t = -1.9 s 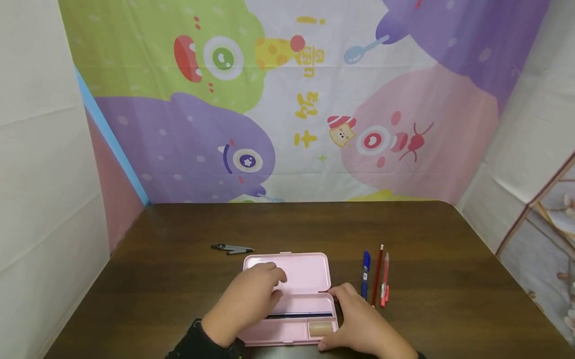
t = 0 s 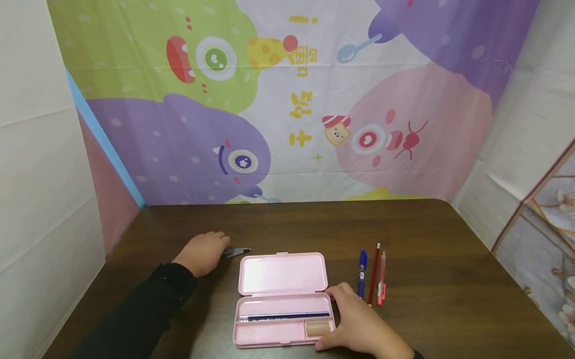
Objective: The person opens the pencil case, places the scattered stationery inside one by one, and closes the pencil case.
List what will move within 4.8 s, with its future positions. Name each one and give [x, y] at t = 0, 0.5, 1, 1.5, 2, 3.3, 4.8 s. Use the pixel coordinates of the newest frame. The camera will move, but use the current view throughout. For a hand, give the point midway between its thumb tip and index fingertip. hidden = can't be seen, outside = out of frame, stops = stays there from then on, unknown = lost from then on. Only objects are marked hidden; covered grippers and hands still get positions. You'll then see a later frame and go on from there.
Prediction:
gray drawing compass: [231, 252] [230, 251] [232, 256] [244, 273] [264, 305] [271, 333] [268, 331]
left hand: [225, 245] [221, 247] [224, 257] [234, 272] [252, 297] [259, 321] [242, 304]

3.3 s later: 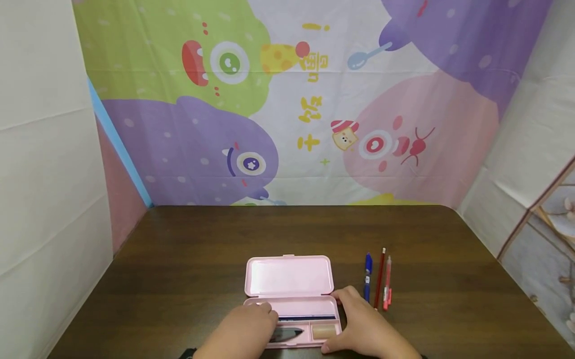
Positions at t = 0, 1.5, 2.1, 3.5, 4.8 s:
pink-red gel pen: [387, 283] [387, 283] [387, 283] [388, 281] [384, 268]
left hand: [266, 322] [250, 304] [258, 320] stops
right hand: [320, 313] [320, 313] [323, 305] [380, 276] [373, 261]

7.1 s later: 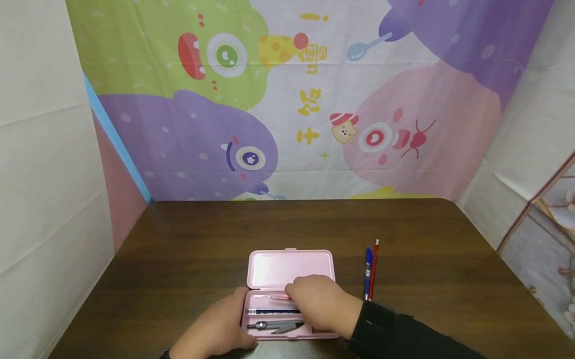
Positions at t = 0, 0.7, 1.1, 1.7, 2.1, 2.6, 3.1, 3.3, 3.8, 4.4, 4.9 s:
red pencil: [373, 271] [373, 271] [373, 271] [373, 271] [372, 275] [372, 272] [374, 259] [375, 259] [361, 252] [320, 255] [285, 268]
right hand: [292, 300] [292, 301] [293, 297] [331, 258] [365, 252] [370, 263] [372, 270] [373, 270] [361, 258] [322, 257] [297, 270]

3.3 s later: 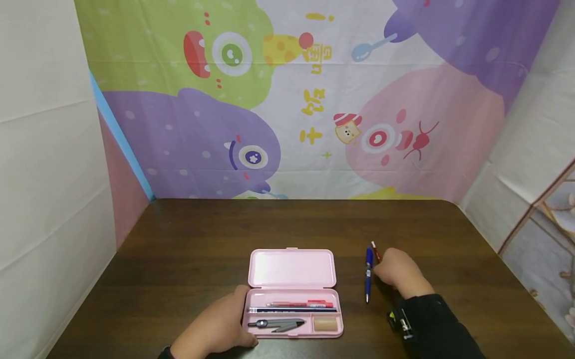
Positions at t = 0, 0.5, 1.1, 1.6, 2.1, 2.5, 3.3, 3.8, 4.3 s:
red pencil: [379, 258] [366, 252] [328, 253] [294, 266] [279, 281] [278, 289] [272, 299] [272, 300] [278, 295]
right hand: [374, 270] [363, 258] [324, 257] [299, 269] [288, 280] [285, 287] [283, 295] [283, 296] [286, 291]

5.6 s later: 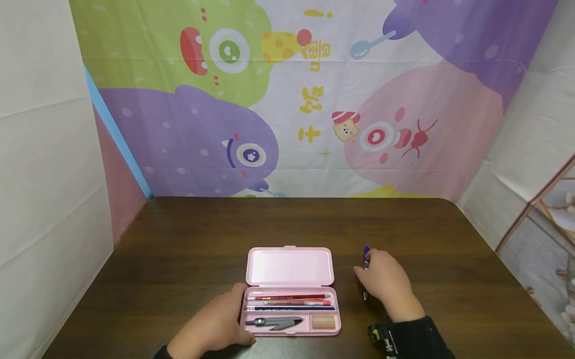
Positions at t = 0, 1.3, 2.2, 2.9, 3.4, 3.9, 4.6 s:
blue pen: [366, 268] [356, 266] [304, 281] [289, 301] [290, 305] [287, 299] [290, 306]
right hand: [356, 260] [351, 266] [303, 279] [291, 298] [292, 301] [291, 295] [293, 300]

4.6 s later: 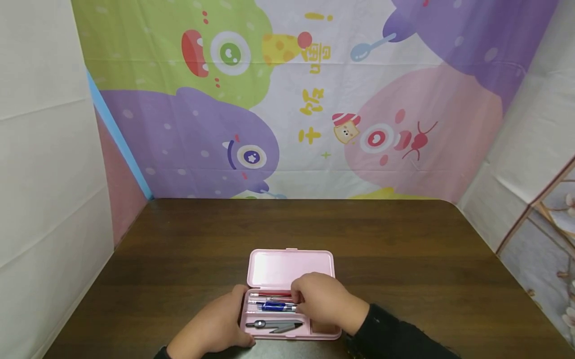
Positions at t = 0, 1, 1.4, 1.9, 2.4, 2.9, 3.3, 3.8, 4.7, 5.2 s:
pink pencil case: [291, 294] [291, 294] [291, 294] [291, 292] [290, 293] [290, 296] [289, 301] [289, 306] [287, 312] [286, 313]
right hand: [293, 302] [326, 248] [323, 248] [315, 241] [307, 246] [306, 253] [306, 264] [303, 273] [297, 305] [295, 315]

